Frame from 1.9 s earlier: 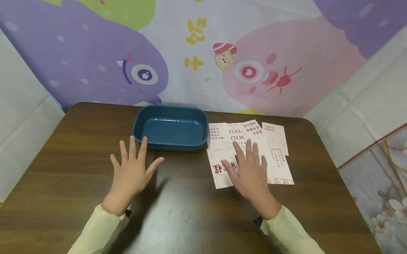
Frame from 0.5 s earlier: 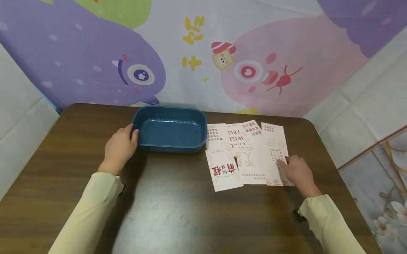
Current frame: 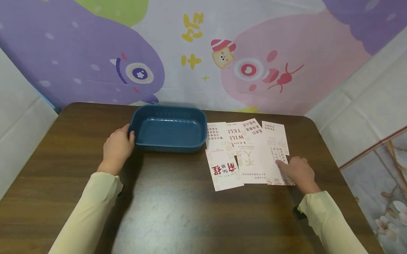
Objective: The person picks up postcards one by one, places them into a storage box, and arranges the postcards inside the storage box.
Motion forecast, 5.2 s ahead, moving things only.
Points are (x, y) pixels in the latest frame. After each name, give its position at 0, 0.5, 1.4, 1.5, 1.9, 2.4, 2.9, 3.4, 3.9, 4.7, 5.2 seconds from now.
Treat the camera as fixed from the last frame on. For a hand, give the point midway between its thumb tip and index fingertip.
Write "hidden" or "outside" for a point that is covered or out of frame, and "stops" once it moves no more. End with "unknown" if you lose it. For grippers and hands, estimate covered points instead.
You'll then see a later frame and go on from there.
postcard with lines of small red text: (278, 165) (279, 165) (280, 161) (279, 159) (276, 153) (266, 143) (252, 134) (239, 131) (228, 128) (210, 124) (201, 122)
right hand: (277, 166) (277, 165) (288, 154) (288, 153) (285, 143) (268, 130) (253, 121) (238, 117) (226, 115) (209, 111) (200, 109)

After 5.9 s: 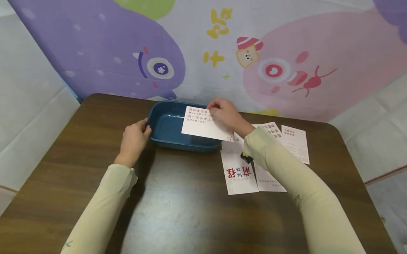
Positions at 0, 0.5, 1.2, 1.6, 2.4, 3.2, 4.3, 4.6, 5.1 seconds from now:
postcard with lines of small red text: (208, 123) (202, 125) (197, 126) (195, 127) (190, 128) (190, 131) (189, 135) stops
right hand: (207, 110) (202, 111) (197, 113) (194, 114) (191, 114) (190, 120) (188, 127) stops

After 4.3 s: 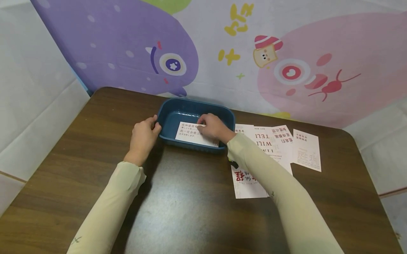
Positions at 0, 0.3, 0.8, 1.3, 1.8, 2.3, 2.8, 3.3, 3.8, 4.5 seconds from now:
right hand: (196, 126) (196, 127) (196, 127) (196, 126) (199, 121) (209, 119) (223, 118) (240, 123) (258, 136) (279, 151)

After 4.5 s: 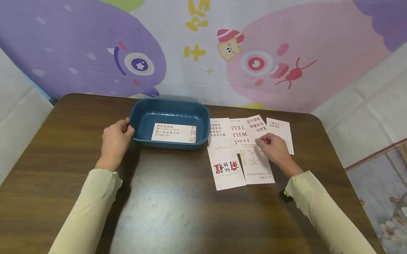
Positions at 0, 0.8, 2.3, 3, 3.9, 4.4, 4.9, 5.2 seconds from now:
postcard with large gold characters: (257, 165) (257, 165) (257, 165) (258, 166) (267, 160) (267, 156) (261, 144) (255, 136)
right hand: (254, 140) (265, 152) (258, 157) (257, 158) (272, 149) (270, 141) (259, 127) (250, 119)

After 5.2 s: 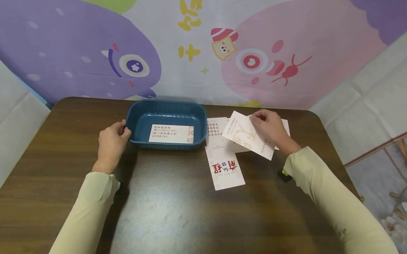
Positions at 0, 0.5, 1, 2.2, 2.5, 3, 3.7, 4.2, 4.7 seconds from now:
postcard with large gold characters: (250, 135) (236, 127) (223, 121) (205, 117) (201, 117) (191, 116) (181, 118) (176, 119) (172, 123)
right hand: (247, 118) (232, 111) (217, 105) (198, 102) (194, 102) (185, 102) (175, 103) (169, 105) (167, 107)

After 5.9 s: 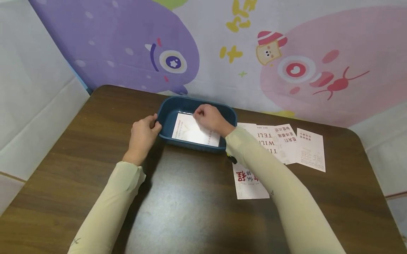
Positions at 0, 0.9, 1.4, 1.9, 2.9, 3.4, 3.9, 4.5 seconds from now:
right hand: (193, 116) (193, 121) (194, 123) (195, 126) (197, 122) (209, 116) (220, 116) (243, 126)

